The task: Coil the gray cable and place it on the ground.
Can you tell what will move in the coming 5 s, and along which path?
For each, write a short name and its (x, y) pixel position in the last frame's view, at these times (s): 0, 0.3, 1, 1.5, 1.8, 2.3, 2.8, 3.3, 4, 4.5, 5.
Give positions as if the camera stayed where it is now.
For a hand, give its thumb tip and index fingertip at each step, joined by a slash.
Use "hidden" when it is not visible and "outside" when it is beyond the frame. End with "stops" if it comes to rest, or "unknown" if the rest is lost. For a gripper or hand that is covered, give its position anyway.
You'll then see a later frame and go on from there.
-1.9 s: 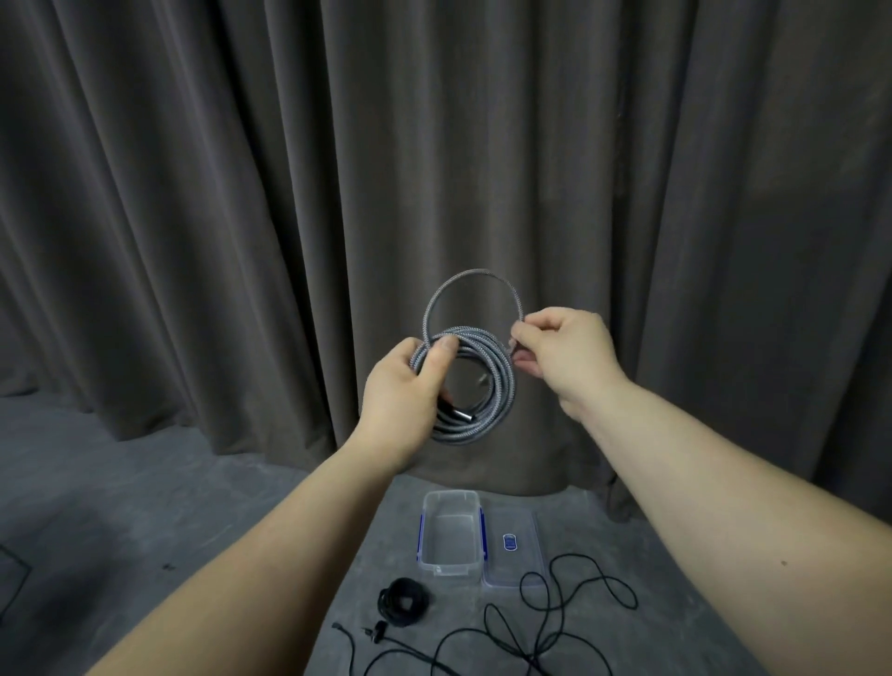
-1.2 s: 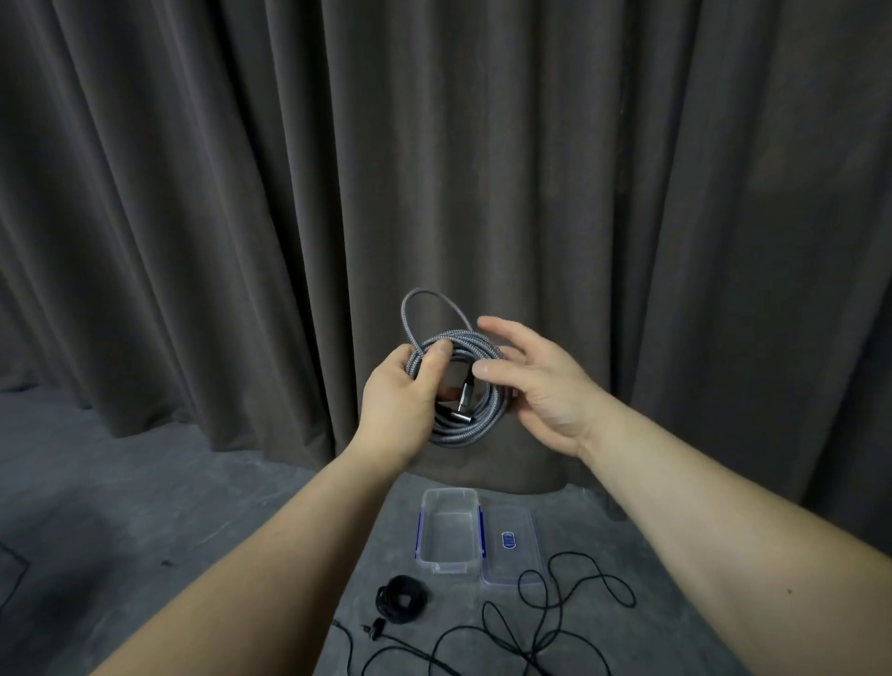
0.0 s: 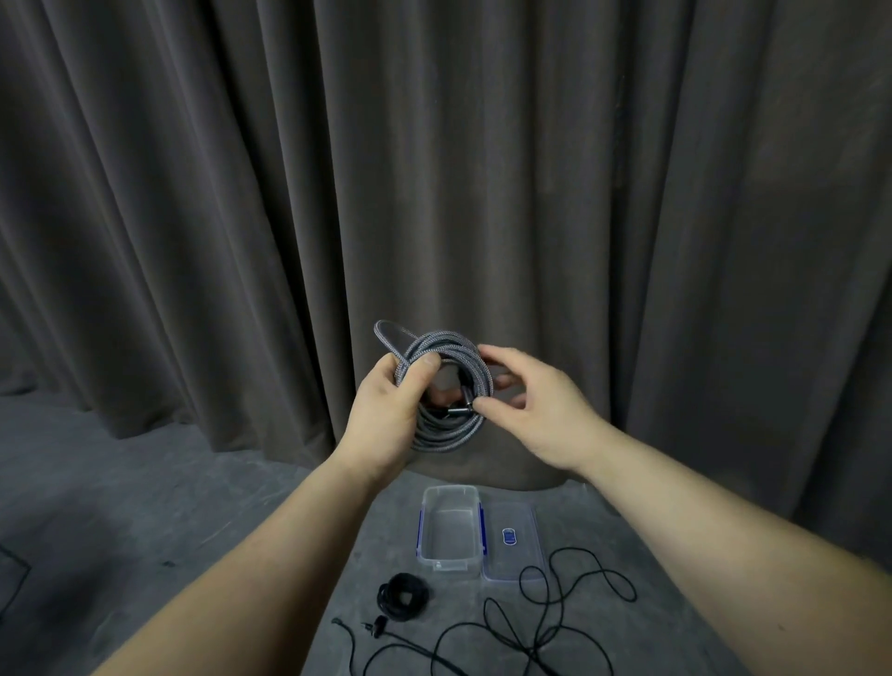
gray braided cable: (445, 387) (442, 388) (428, 379) (382, 387) (412, 391) (400, 395) (410, 397) (433, 404) (456, 380) (481, 411) (460, 387)
left hand: (439, 353)/(439, 357) (439, 352)/(442, 358) (425, 345)/(419, 358) (368, 355)/(359, 385) (408, 360)/(396, 370) (398, 363)/(379, 375) (408, 365)/(400, 366) (430, 377)/(425, 372) (450, 350)/(446, 344) (480, 385)/(473, 364) (436, 346)/(441, 333)
right hand: (472, 401)/(473, 346) (470, 412)/(458, 385) (464, 395)/(462, 388) (552, 321)/(539, 320) (515, 381)/(497, 363) (472, 368)/(487, 383) (460, 389)/(458, 381) (471, 364)/(484, 357) (458, 367)/(472, 344) (484, 396)/(459, 361) (465, 394)/(479, 383)

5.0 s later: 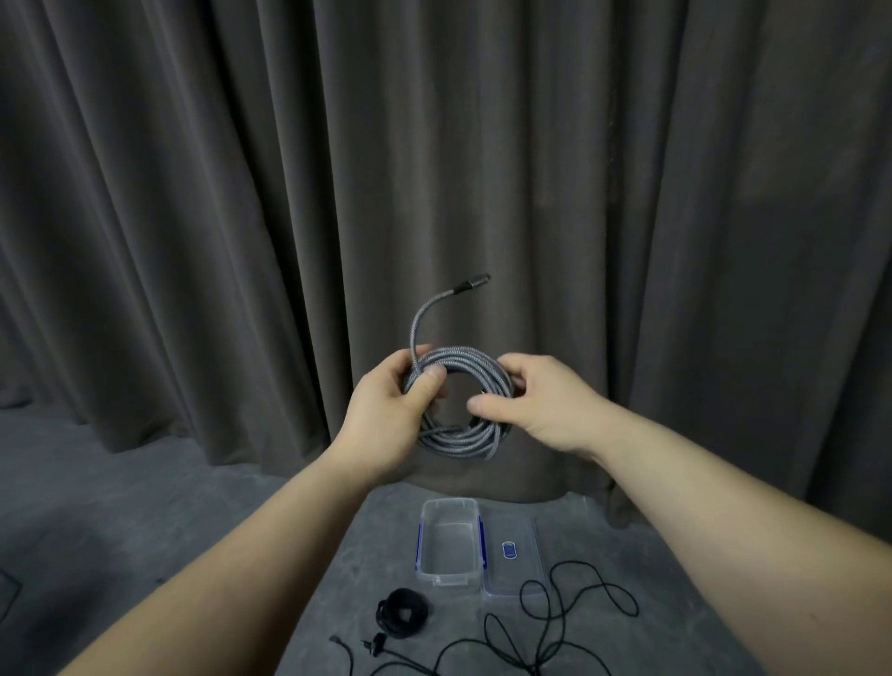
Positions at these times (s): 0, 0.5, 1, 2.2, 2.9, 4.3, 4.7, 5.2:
gray braided cable: (460, 400) (467, 401) (466, 392) (465, 407) (461, 425) (460, 412) (460, 417) (457, 424)
left hand: (437, 360)/(441, 347) (389, 346)/(401, 337) (400, 360)/(424, 380) (437, 357)/(464, 381) (455, 413)/(461, 404) (440, 392)/(447, 387) (440, 400)/(449, 394) (437, 399)/(444, 403)
right hand: (465, 407)/(479, 396) (474, 401)/(473, 383) (474, 370)/(471, 361) (471, 378)/(457, 367) (473, 397)/(456, 391) (472, 391)/(462, 369) (474, 391)/(463, 375) (474, 391)/(460, 380)

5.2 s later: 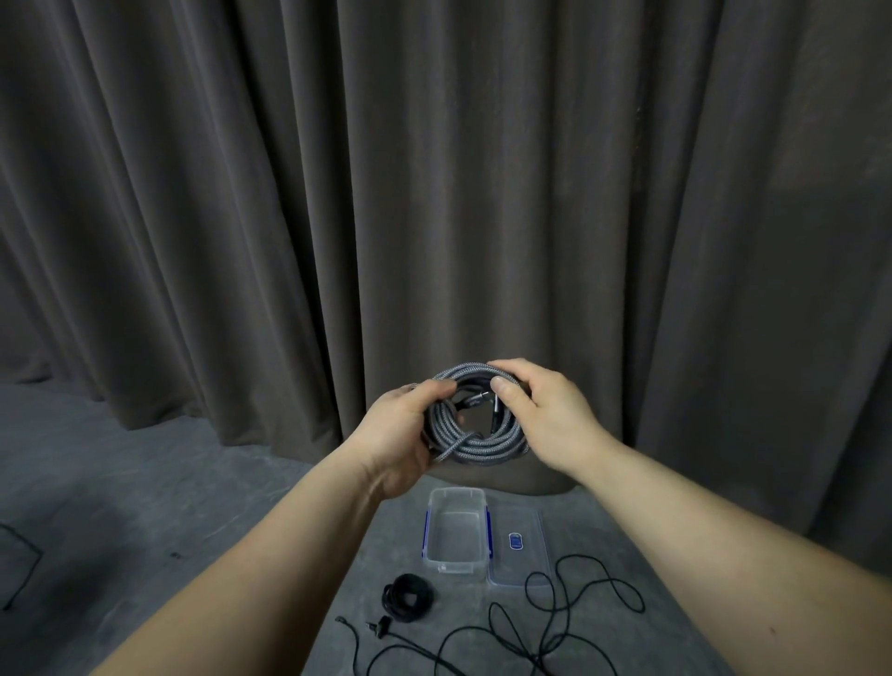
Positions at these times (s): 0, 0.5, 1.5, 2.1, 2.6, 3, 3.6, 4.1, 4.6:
gray braided cable: (475, 413) (475, 424) (458, 395) (474, 411) (479, 431) (469, 419) (463, 424) (453, 467) (434, 530)
left hand: (456, 386)/(463, 391) (461, 400)/(473, 397) (441, 376)/(434, 369) (471, 403)/(471, 396) (472, 395)/(461, 383) (447, 388)/(436, 391) (430, 396)/(419, 438) (429, 448)/(426, 456) (422, 520)/(417, 523)
right hand: (493, 380)/(479, 368) (478, 412)/(484, 383) (470, 375)/(487, 353) (472, 378)/(480, 357) (465, 385)/(471, 386) (478, 410)/(468, 376) (465, 429)/(491, 367) (457, 463)/(464, 452) (439, 536)/(444, 526)

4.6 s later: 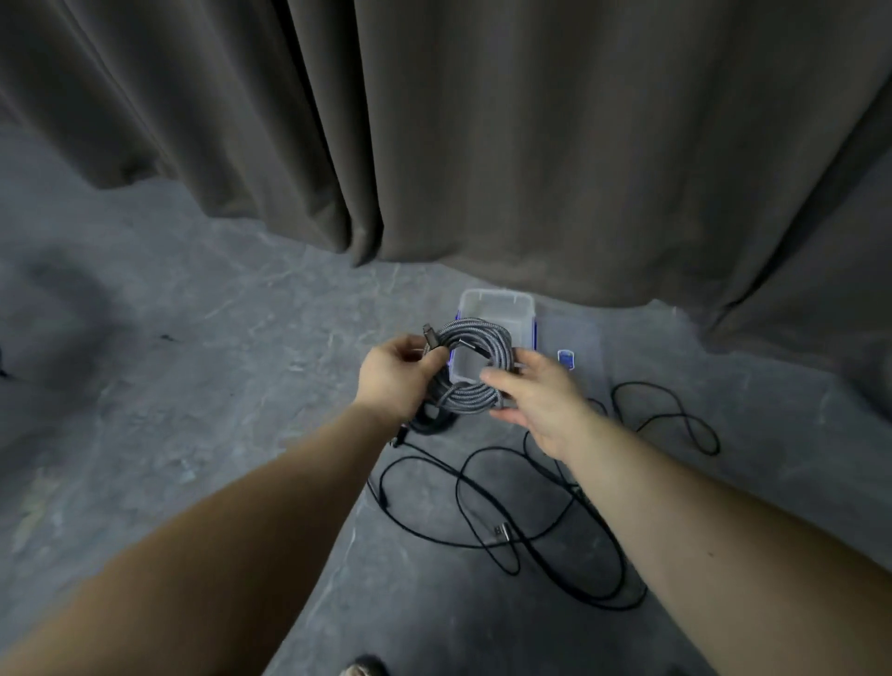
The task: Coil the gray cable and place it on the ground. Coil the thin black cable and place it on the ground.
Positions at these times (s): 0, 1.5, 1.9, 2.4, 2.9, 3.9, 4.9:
gray braided cable: (470, 365) (488, 420) (493, 430) stops
thin black cable with silver plug: (461, 506) (461, 506) (461, 506) (504, 492) (593, 465) outside outside
left hand: (450, 350)/(441, 353) (467, 435)/(464, 420) (469, 468)/(464, 463) (479, 483)/(480, 483) (541, 418)/(553, 423) (628, 452)/(649, 467) (560, 316)/(586, 307)
right hand: (478, 377)/(488, 363) (517, 457)/(508, 430) (544, 481)/(543, 481) (522, 490)/(520, 513) (552, 415)/(555, 419) (709, 393)/(688, 403) (636, 483)/(624, 496)

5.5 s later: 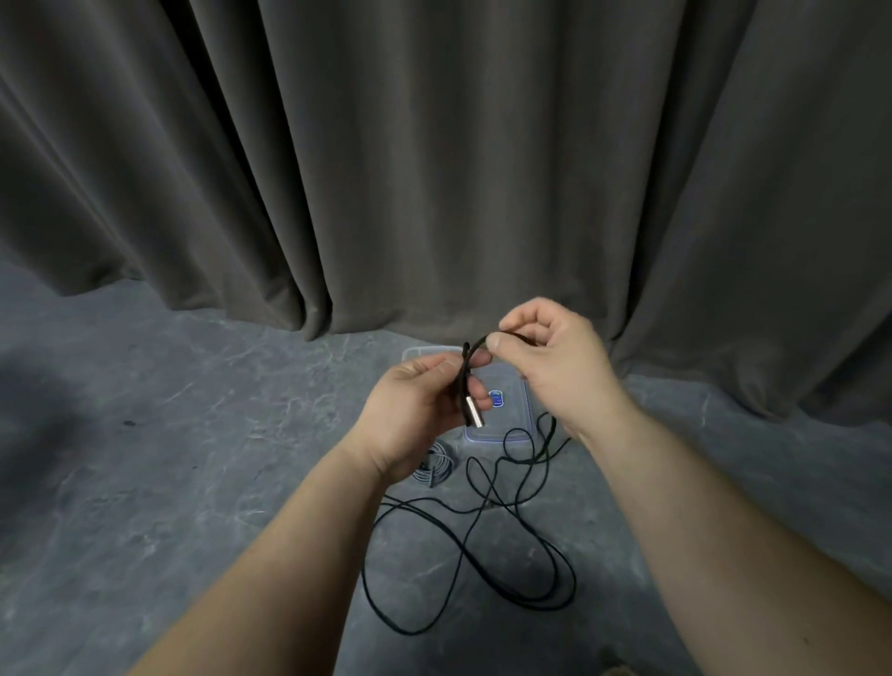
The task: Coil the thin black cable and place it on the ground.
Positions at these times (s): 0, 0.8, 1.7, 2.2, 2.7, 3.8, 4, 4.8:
thin black cable with silver plug: (471, 379) (457, 365) (428, 369) (461, 381) (458, 384) (462, 370) (457, 366) (377, 332)
left hand: (457, 357)/(492, 361) (442, 328)/(465, 329) (415, 339)/(432, 342) (449, 349)/(474, 357) (441, 348)/(452, 365) (456, 339)/(456, 363) (440, 332)/(436, 356) (346, 313)/(353, 304)
right hand: (486, 337)/(498, 331) (482, 346)/(477, 364) (429, 406)/(413, 403) (468, 346)/(475, 346) (459, 343)/(444, 339) (477, 328)/(462, 335) (476, 328)/(469, 344) (451, 389)/(444, 392)

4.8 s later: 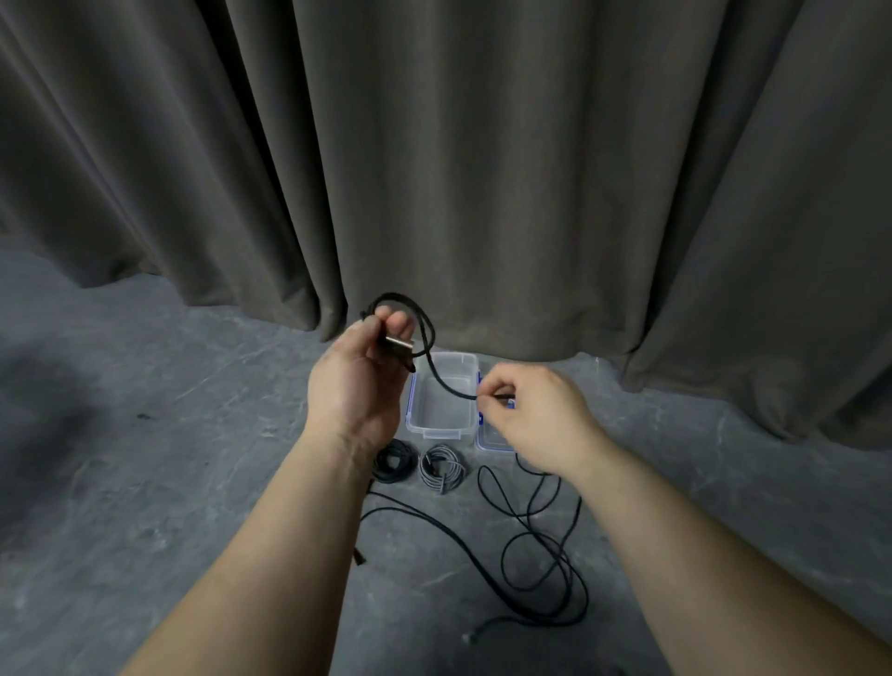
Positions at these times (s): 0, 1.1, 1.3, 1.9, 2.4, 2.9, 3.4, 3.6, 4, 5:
thin black cable with silver plug: (407, 337) (480, 376) (480, 372) (492, 362) (487, 358) (474, 349) (393, 329) (426, 352) (486, 388) (488, 377)
left hand: (380, 318)/(388, 309) (463, 346)/(478, 355) (462, 343)/(479, 349) (485, 353)/(498, 355) (478, 343)/(493, 347) (460, 332)/(478, 337) (385, 314)/(395, 312) (423, 336)/(441, 336) (472, 364)/(489, 383) (474, 344)/(492, 369)
right hand: (480, 398)/(474, 401) (495, 352)/(475, 338) (496, 351)/(478, 335) (513, 340)/(502, 335) (504, 335)/(496, 351) (497, 345)/(479, 348) (498, 384)/(493, 389) (458, 400)/(450, 405) (480, 360)/(514, 361) (499, 323)/(479, 358)

